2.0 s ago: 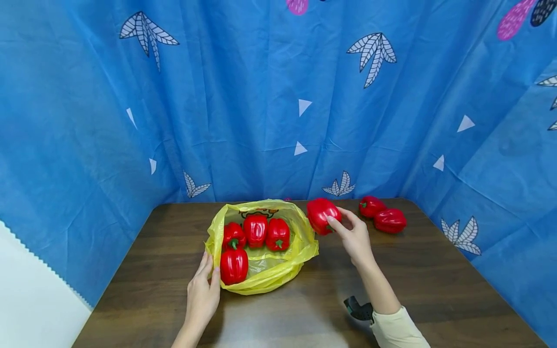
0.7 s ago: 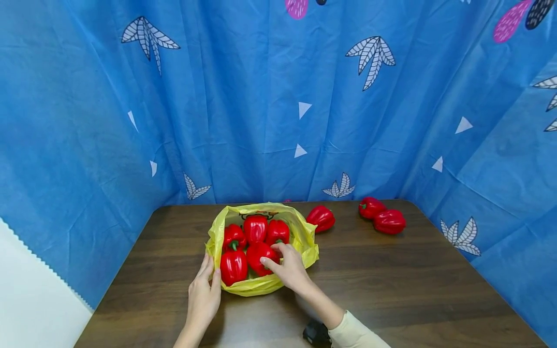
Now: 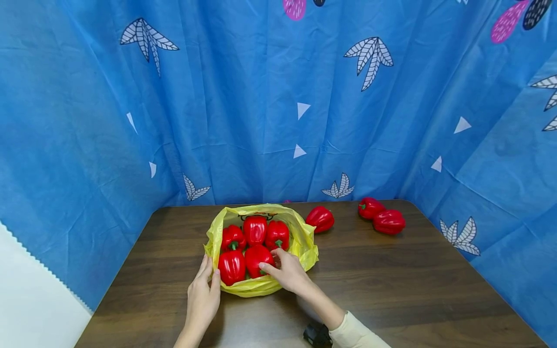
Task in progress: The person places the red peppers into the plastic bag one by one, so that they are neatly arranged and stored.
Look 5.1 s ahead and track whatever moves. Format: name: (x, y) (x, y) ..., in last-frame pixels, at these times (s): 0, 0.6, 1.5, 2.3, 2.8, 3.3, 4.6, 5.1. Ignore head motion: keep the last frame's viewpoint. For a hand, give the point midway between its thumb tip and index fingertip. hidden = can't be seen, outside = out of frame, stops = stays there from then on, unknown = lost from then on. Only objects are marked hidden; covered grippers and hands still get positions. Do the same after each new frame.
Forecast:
red bell pepper: (319, 219) (319, 219) (319, 219) (321, 218) (329, 205) (303, 218) (285, 246) (284, 248)
right hand: (264, 262) (303, 218) (327, 213) (326, 216) (336, 204) (309, 215) (287, 242) (286, 242)

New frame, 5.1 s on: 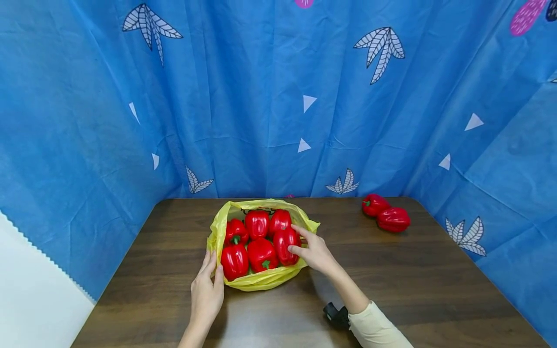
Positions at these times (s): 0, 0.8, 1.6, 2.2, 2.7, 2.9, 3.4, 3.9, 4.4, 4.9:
right hand: (289, 238) (289, 242) (316, 237) (318, 247) (327, 234) (327, 233) (358, 202) (400, 201) (405, 212) (399, 215)

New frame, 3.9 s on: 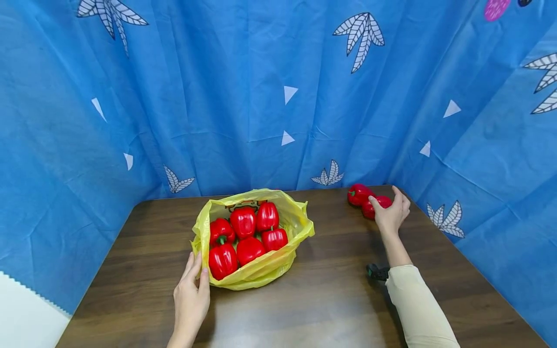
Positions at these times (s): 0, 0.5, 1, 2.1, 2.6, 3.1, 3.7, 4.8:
red bell pepper: (378, 207) (378, 207) (378, 206) (341, 178) (274, 191) (242, 220) (236, 228) (240, 229)
right hand: (384, 191) (389, 201) (383, 204) (348, 176) (278, 191) (245, 219) (237, 225) (275, 194)

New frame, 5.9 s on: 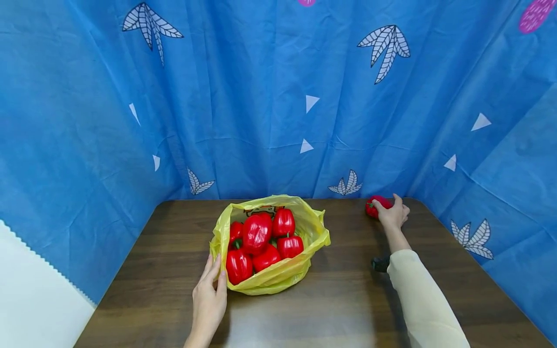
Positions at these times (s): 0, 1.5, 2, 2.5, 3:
red bell pepper: (379, 207) (381, 205) (369, 191) (322, 186) hidden
right hand: (390, 198) (386, 204) (374, 188) (328, 189) unknown

